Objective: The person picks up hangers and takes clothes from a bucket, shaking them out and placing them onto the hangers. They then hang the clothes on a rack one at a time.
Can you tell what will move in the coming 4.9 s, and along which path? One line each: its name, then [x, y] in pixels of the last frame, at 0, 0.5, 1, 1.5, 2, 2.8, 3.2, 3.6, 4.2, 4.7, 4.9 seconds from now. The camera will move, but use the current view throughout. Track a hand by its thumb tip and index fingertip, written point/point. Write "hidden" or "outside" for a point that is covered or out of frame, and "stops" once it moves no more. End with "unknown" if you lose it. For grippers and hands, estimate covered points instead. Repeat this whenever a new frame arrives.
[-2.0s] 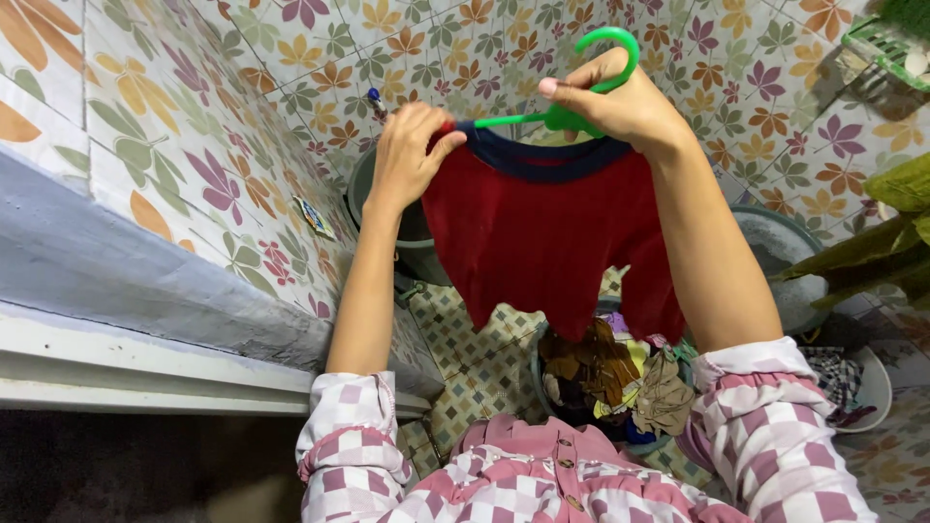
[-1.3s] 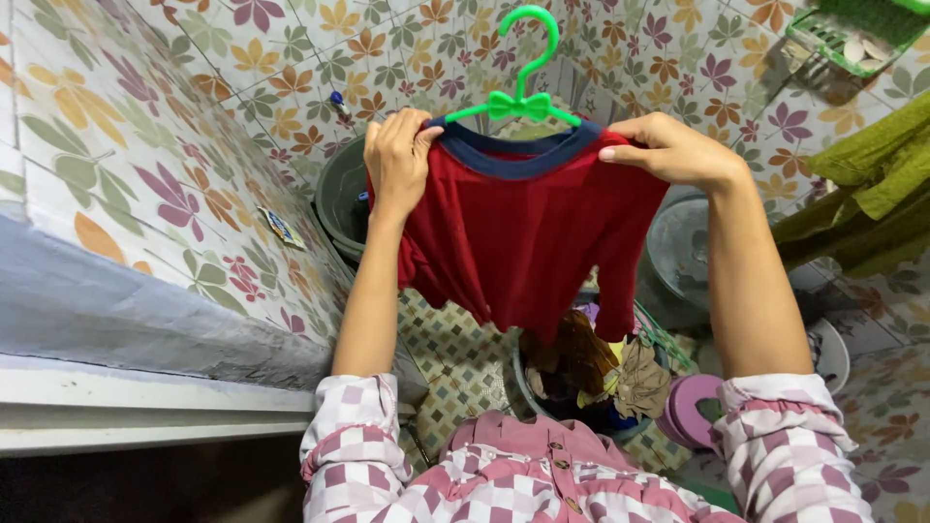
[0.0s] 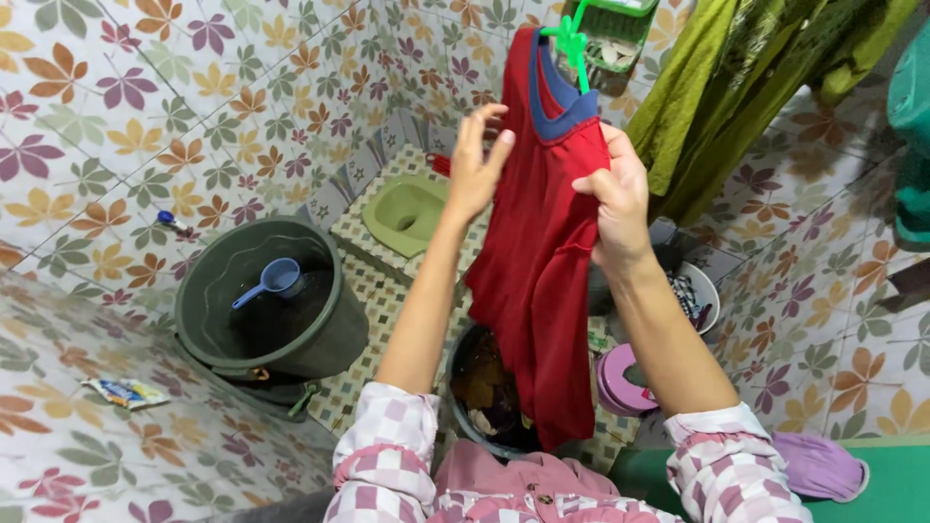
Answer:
red shirt with navy collar: [541, 240] [597, 117] [646, 86] [654, 99] [614, 146] [555, 215] stops
brown garment: [482, 381] [482, 381] [482, 381] [482, 381] [482, 381] [482, 381] [482, 381] [482, 381] [493, 369] [495, 359] [491, 357]
left hand: [507, 134]/[501, 109] [545, 93]/[563, 82] [578, 56]/[597, 49] [575, 68]/[591, 64] [560, 103]/[573, 100] [436, 304]/[438, 303] [427, 362]/[429, 360] [445, 382]/[448, 380] [449, 382]/[451, 383] [453, 389]/[454, 388] [455, 388]/[456, 387]
right hand: [580, 178]/[580, 120] outside outside outside unknown

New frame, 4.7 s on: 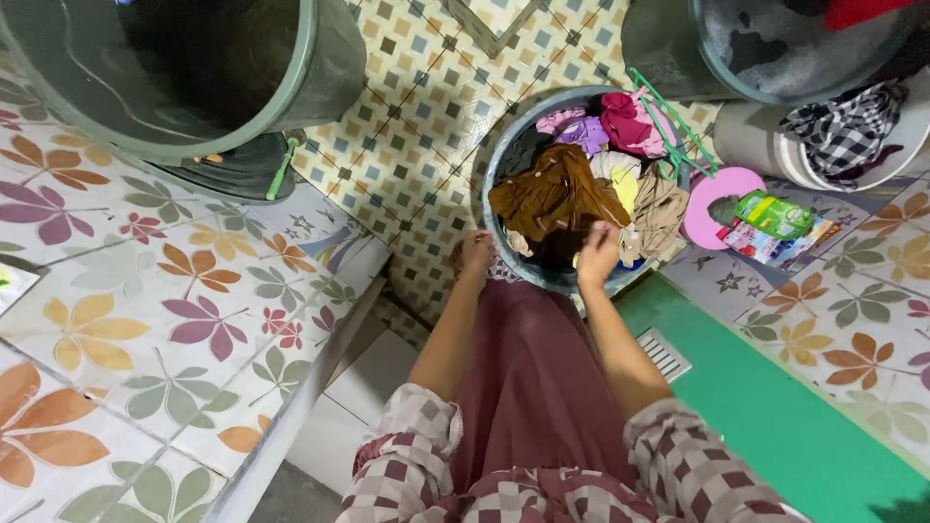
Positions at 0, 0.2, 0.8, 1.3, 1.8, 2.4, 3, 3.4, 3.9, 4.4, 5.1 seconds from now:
purple patterned garment: [583, 135] [583, 135] [583, 135] [583, 135] [583, 135] [570, 154] [586, 189] [555, 222] [547, 301] [534, 353] [506, 387]
thin wire hanger: hidden hidden hidden hidden hidden [657, 196] [649, 206] [629, 227] [613, 234] [631, 176] [685, 276]
brown garment: [557, 196] [553, 199] [534, 203] [525, 214] [505, 248] stops
left hand: [491, 238]/[492, 234] [493, 235]/[495, 232] [498, 230]/[500, 228] [475, 201]/[474, 200] [488, 177]/[484, 170] [553, 177]/[538, 164] [555, 162]/[546, 153] [529, 211]/[531, 199] [514, 232]/[536, 182] [544, 375]/[574, 317] [459, 228]/[469, 188]
right hand: [597, 223]/[596, 225] [609, 243]/[602, 241] [602, 207]/[596, 208] [562, 252]/[557, 231] [597, 237]/[602, 245] [643, 234]/[637, 220] [639, 243]/[628, 242] [606, 255]/[620, 262] [575, 280]/[604, 267] [589, 217]/[608, 199] [579, 348]/[636, 330]

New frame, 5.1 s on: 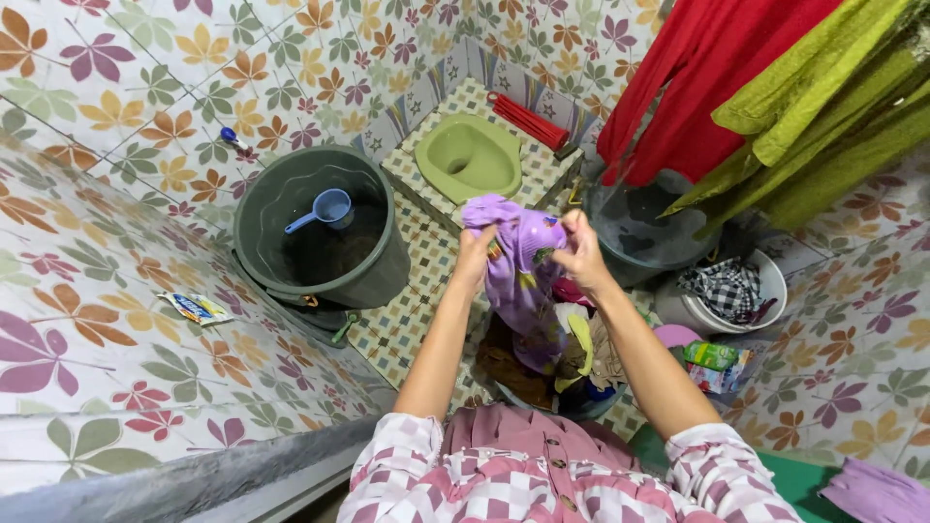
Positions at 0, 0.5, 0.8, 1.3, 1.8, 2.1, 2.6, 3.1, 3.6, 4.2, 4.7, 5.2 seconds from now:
purple patterned garment: [520, 269] [525, 267] [522, 273] [509, 278] [520, 286] [538, 271] [546, 269] [517, 277] [487, 278] [499, 278] [498, 270] [493, 265]
thin wire hanger: [578, 196] [601, 191] [575, 198] [560, 184] [580, 193] [626, 166] [689, 176] [644, 193] [633, 199] [634, 178] [572, 193] [566, 219]
left hand: [494, 225]/[497, 214] [498, 232]/[512, 227] [498, 232]/[518, 226] [516, 242]/[516, 223] [496, 261]/[506, 236] [523, 265]/[529, 240] [482, 245]/[478, 245] [476, 208]/[472, 211] [516, 203]/[506, 201] [521, 208]/[507, 202] [529, 198]/[519, 194] [498, 189]/[497, 187]
right hand: [552, 250]/[570, 228] [571, 228]/[592, 211] [552, 251]/[567, 230] [524, 241]/[552, 227] [548, 225]/[571, 219] [576, 206]/[607, 200] [641, 203]/[672, 200] [607, 239]/[638, 232] [615, 196]/[617, 222] [666, 181]/[655, 205] [604, 209]/[599, 229] [582, 215]/[572, 225]

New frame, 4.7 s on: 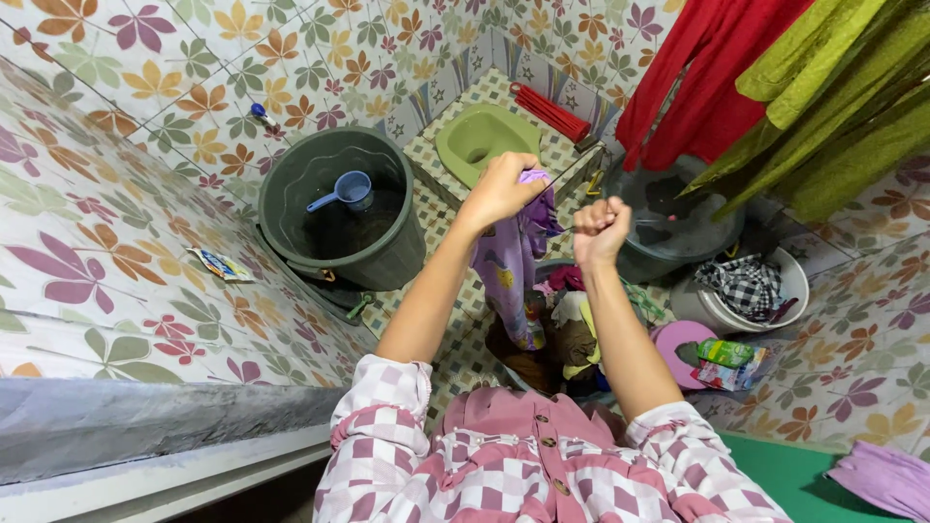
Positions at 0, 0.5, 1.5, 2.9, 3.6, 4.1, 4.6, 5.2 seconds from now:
purple patterned garment: [511, 250] [506, 245] [523, 256] [552, 262] [540, 251] [523, 241] [542, 251] [557, 230]
thin wire hanger: [589, 182] [582, 209] [577, 186] [569, 183] [566, 179] [569, 133] [573, 152] [602, 102]
left hand: [545, 183]/[536, 178] [514, 172]/[514, 171] [506, 190]/[502, 184] [487, 191]/[484, 191] [477, 183]/[469, 182] [480, 165]/[473, 162] [494, 177]/[493, 164] [506, 128]/[508, 115]
right hand: [620, 198]/[614, 219] [598, 205]/[587, 215] [582, 176]/[591, 203] [600, 178]/[586, 177] [625, 203]/[623, 206] [615, 199]/[620, 187] [617, 199]/[618, 191] [662, 213]/[661, 189]

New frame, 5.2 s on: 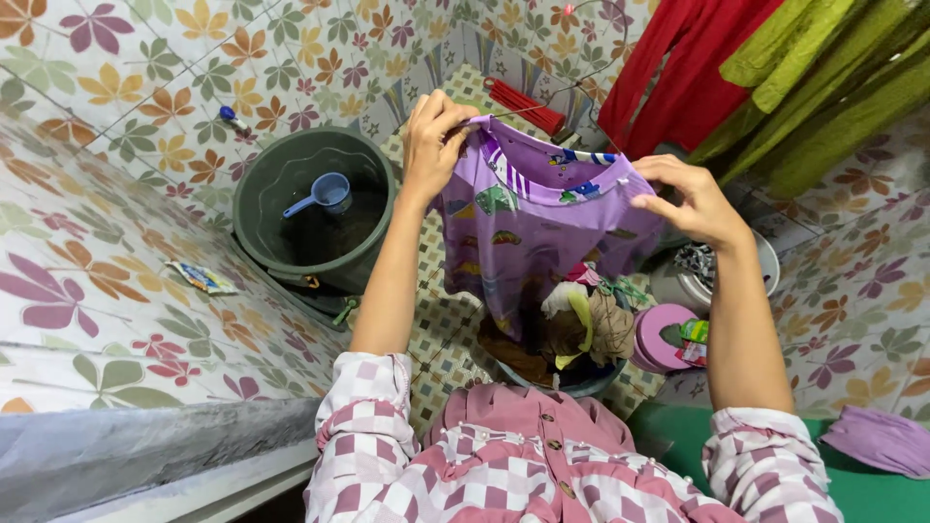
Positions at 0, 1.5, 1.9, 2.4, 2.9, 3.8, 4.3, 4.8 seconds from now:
purple patterned garment: [535, 225] [908, 282] outside outside [892, 205] [740, 305] stops
left hand: [475, 127]/[476, 114] [915, 212]/outside outside [874, 170]/[883, 168] [815, 185]/[820, 185] [541, 259]/[545, 254] [490, 303]/[493, 303] [491, 316]/[493, 315]
right hand: [635, 201]/[631, 177] outside outside outside outside [613, 275]/[611, 267] [565, 326]/[563, 319] [540, 318]/[540, 312]

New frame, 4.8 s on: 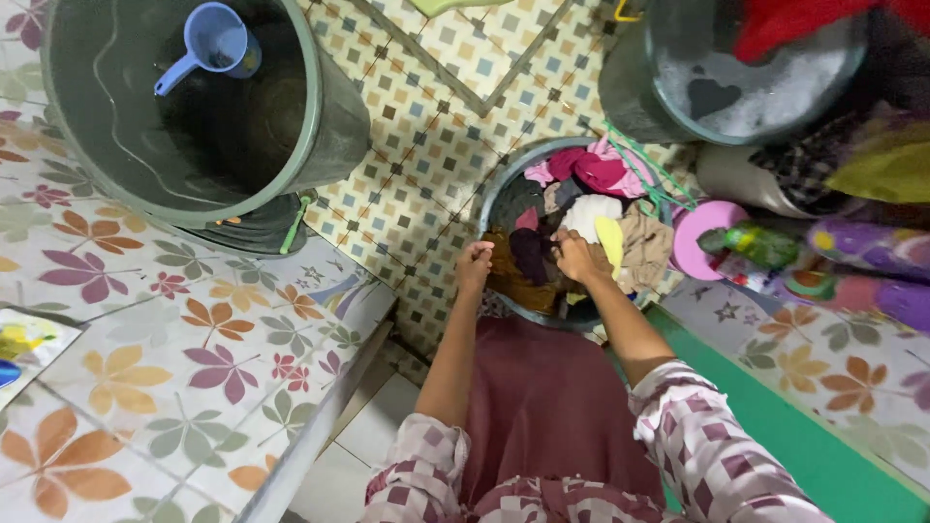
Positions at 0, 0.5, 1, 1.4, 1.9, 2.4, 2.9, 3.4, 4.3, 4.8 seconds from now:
dark gray-green garment: [514, 200] [514, 200] [519, 192] [533, 186] [535, 190] [521, 212] [521, 212] [518, 230] outside [537, 340]
thin green hanger: [647, 167] [647, 167] [647, 167] [647, 167] [647, 167] [651, 161] [669, 142] [688, 168] [616, 254] [586, 182]
left hand: [489, 248]/[491, 246] [488, 231]/[491, 231] [484, 229]/[488, 227] [500, 225]/[495, 216] [547, 207]/[542, 199] [537, 204]/[531, 199] [525, 205]/[514, 203] [510, 209]/[492, 205] outside [509, 459]/[499, 406]
right hand: [557, 252]/[559, 241] [519, 213]/[518, 190] [542, 201]/[537, 193] [563, 189]/[565, 193] [576, 209]/[572, 205] [633, 205]/[643, 204] [678, 177]/[685, 180] [703, 208]/[717, 213] [583, 286]/[605, 243] [581, 228]/[578, 217]

